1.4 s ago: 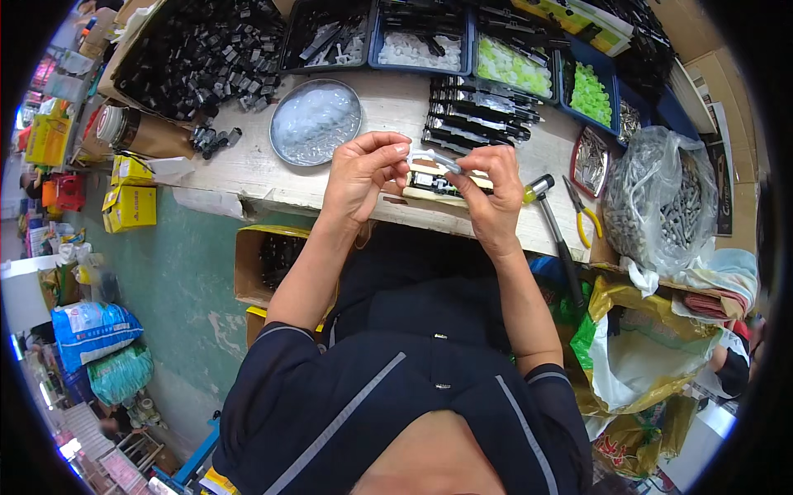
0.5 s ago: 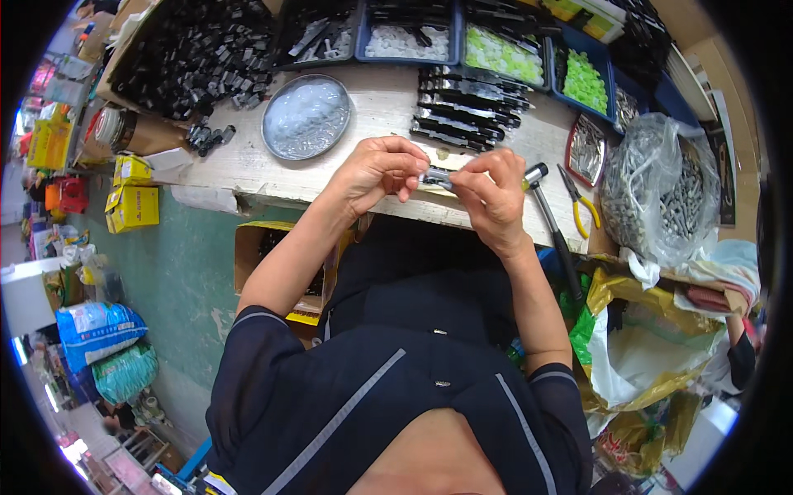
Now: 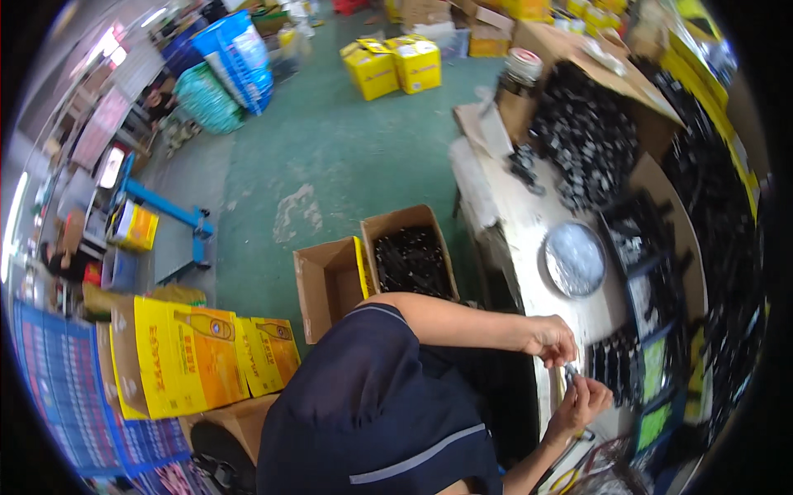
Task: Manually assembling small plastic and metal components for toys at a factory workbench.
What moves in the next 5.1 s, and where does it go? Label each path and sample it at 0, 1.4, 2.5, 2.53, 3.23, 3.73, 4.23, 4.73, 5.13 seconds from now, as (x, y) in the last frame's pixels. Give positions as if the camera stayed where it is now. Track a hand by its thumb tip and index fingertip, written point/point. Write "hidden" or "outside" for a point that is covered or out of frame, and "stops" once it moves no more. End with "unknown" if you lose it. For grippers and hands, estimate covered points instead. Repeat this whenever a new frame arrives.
grey cylindrical spring part: (570, 372) (569, 379) (575, 390) (575, 391) (575, 394) (573, 397) (573, 397) hidden hidden
left hand: (570, 360)/(572, 358) (570, 357)/(564, 366) (563, 382)/(577, 375) (563, 382)/(577, 375) (564, 381)/(566, 382) (559, 379)/(562, 379) (563, 380)/(568, 379) (557, 367)/(583, 352) (559, 361)/(583, 353)
right hand: (576, 386)/(579, 378) (557, 403)/(569, 394) (569, 410)/(580, 401) (568, 410)/(579, 401) (567, 419)/(571, 407) (650, 416)/(651, 417) (663, 430)/(668, 430) (565, 387)/(581, 382) (561, 375)/(577, 368)

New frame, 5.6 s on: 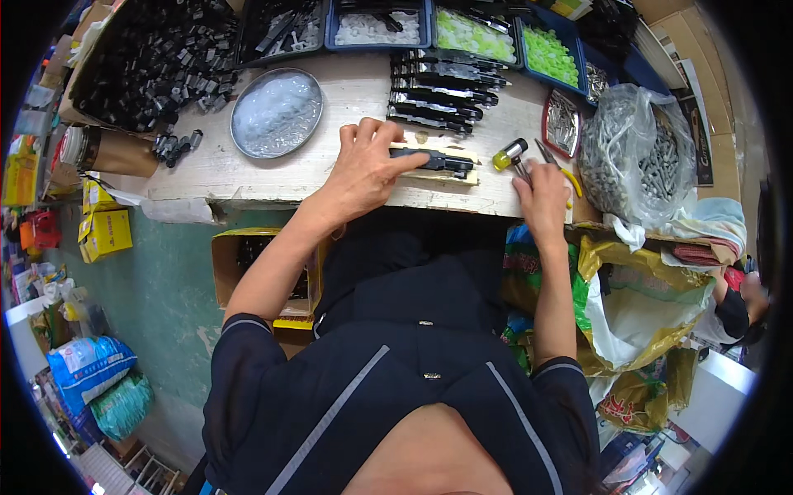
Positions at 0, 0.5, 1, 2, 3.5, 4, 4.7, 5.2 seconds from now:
small mallet with yellow and black head: (530, 189) (500, 197) (485, 191) (498, 189) (537, 180) (534, 187) stops
long black plastic toy housing: (432, 166) (432, 166) (432, 166) (432, 166) (432, 166) (434, 163) (474, 73) (469, 65)
black plastic toy housing cover: (432, 161) (434, 161) (424, 156) (431, 157) (434, 161) (433, 160) (474, 69) (468, 61)
left hand: (392, 169)/(425, 154) (390, 166)/(432, 165) (403, 170)/(425, 162) (398, 156)/(433, 123) (398, 166)/(413, 138) (408, 162)/(421, 143) (447, 73)/(459, 44) (250, 113)/(248, 102)
right hand: (521, 177)/(532, 158) (485, 181)/(487, 167) (474, 173)/(477, 165) (482, 178)/(483, 164) (515, 156)/(519, 161) (524, 170)/(531, 156) (506, 33)/(501, 21) outside

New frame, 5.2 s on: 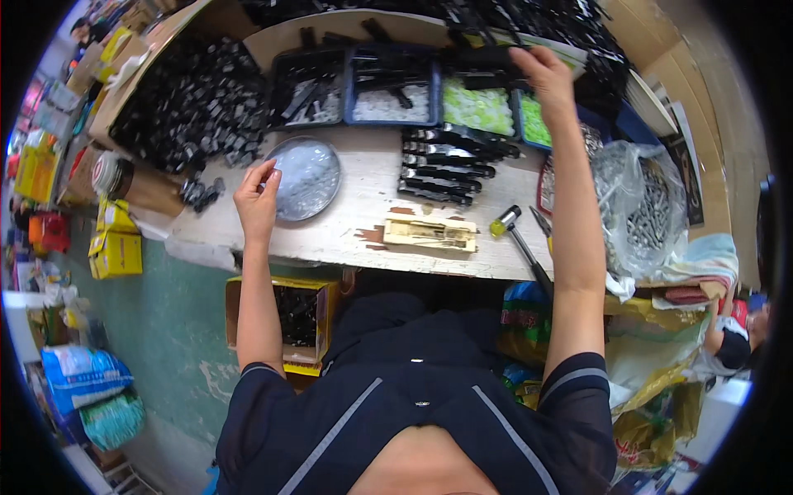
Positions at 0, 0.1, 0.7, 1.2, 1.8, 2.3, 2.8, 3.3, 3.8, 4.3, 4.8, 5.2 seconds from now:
long black plastic toy housing: (481, 57) (505, 70) (442, 232) (427, 231) (435, 232) stops
small dark grey plastic block: hidden hidden hidden hidden (233, 193) (222, 199) (386, 218) (407, 226) stops
small white plastic gear: hidden hidden hidden hidden hidden hidden hidden hidden hidden hidden (382, 101) (429, 185)
left hand: (277, 173)/(275, 162) (255, 182)/(253, 174) (232, 174)/(223, 174) (239, 188)/(233, 182) (236, 198)/(233, 184) (232, 199)/(227, 191) (378, 216)/(375, 206) (402, 220)/(398, 216) (408, 207)/(401, 198) (392, 107)/(384, 95) (388, 92)/(386, 89) (424, 186)/(430, 173)
right hand: (518, 54)/(519, 58) (546, 59)/(543, 56) (440, 246)/(432, 227) (434, 231)/(429, 210) (480, 142)/(478, 120) (503, 152)/(506, 132) (474, 217)/(473, 204) (467, 227)/(467, 218) (524, 203)/(526, 194) (564, 195)/(564, 192) (563, 191)/(562, 188) (533, 192)/(529, 188)

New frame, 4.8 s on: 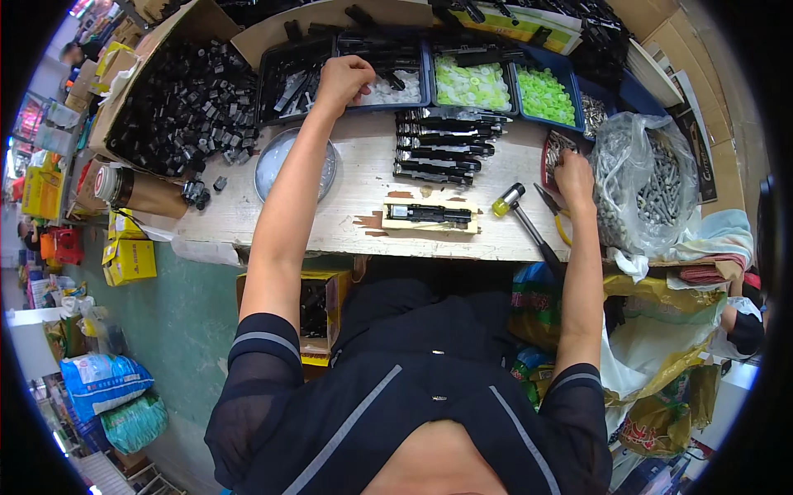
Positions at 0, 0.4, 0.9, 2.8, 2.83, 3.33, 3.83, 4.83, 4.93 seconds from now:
small white plastic gear: (369, 87) (418, 167) (428, 208) (412, 214) (412, 214) (412, 214) (412, 214) hidden hidden
thin metal axle pin: hidden (525, 170) (431, 200) hidden hidden hidden hidden hidden hidden
pale translucent plastic gear: hidden hidden hidden hidden hidden hidden (452, 83) (437, 217) (435, 215)
thin metal axle pin: hidden hidden hidden hidden hidden hidden (563, 159) (490, 179) (481, 182)
left hand: (375, 77)/(373, 75) (413, 168)/(420, 154) (428, 214)/(431, 188) (422, 133)/(416, 129) (427, 110)/(423, 104) (457, 89)/(460, 79) (450, 81)/(456, 82) (437, 222)/(444, 216) (433, 218)/(440, 213)
right hand: (567, 166)/(565, 162) (531, 166)/(527, 162) (441, 200)/(439, 199) (567, 169)/(566, 164) (568, 170)/(568, 166) (557, 165)/(557, 161) (565, 164)/(563, 158) (458, 217)/(446, 212) (452, 217)/(441, 211)

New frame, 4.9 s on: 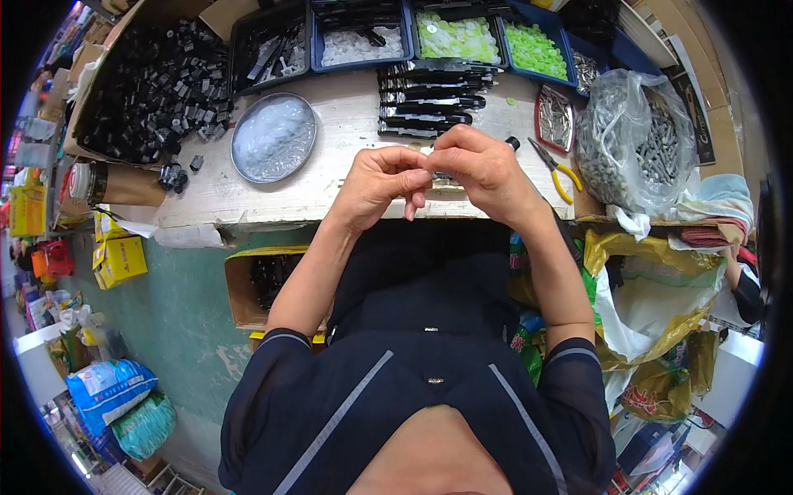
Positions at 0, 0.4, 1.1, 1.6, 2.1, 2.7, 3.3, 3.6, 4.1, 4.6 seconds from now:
pale translucent plastic gear: (428, 171) (426, 153) (415, 168) hidden hidden hidden hidden hidden hidden hidden
thin metal axle pin: (474, 136) (431, 150) hidden hidden hidden hidden hidden hidden hidden hidden
small light green plastic gear: (511, 101) (511, 101) (511, 101) (514, 99) (513, 30) hidden hidden hidden hidden hidden
small bright green plastic gear: hidden hidden hidden hidden hidden hidden hidden (487, 137) (452, 161) (443, 169)
thin metal axle pin: hidden hidden hidden hidden hidden hidden hidden (513, 147) (458, 149) (444, 163)
left hand: (425, 175)/(432, 169) (417, 162)/(416, 147) (412, 180)/(412, 162) (448, 177)/(447, 154) (474, 111)/(473, 97) (521, 62)/(524, 60) (552, 59)/(551, 62) (485, 138)/(484, 127) (443, 164)/(442, 153) (437, 174)/(435, 149)
right hand: (446, 172)/(434, 166) (438, 167)/(440, 159) (439, 180)/(431, 171) (516, 107)/(511, 104) (512, 41)/(512, 34) (544, 114)/(542, 113) (558, 112)/(557, 105) (524, 128)/(518, 125) (469, 142)/(461, 143) (451, 157)/(442, 161)

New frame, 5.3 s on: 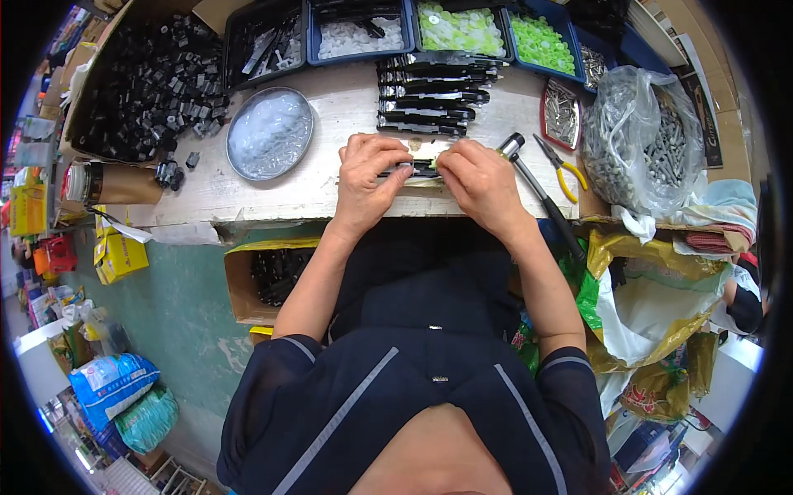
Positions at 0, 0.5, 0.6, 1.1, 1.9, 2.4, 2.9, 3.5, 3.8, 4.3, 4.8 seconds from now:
grey cylindrical spring part: hidden hidden hidden hidden hidden hidden (667, 155) (637, 137) (619, 146) (521, 143) (397, 145)
small white plastic cap: hidden hidden hidden hidden hidden hidden (252, 34) (289, 145) (298, 127) (298, 123) (361, 143)
left hand: (411, 170)/(409, 158) (414, 176)/(412, 171) (414, 176)/(412, 171) (416, 175)/(415, 164) (421, 175)/(423, 164) (287, 57)/(273, 59) (255, 38)/(252, 35) (285, 154)/(289, 144) (296, 140)/(299, 130) (296, 132)/(295, 123) (356, 137)/(357, 128)
right hand: (445, 168)/(449, 163) (432, 171)/(434, 167) (431, 171)/(433, 167) (483, 138)/(482, 128) (652, 156)/(658, 146) (653, 159)/(660, 159) (676, 146)/(674, 146) (634, 141)/(637, 129) (612, 145)/(616, 134) (518, 151)/(517, 133) (417, 158)/(412, 145)

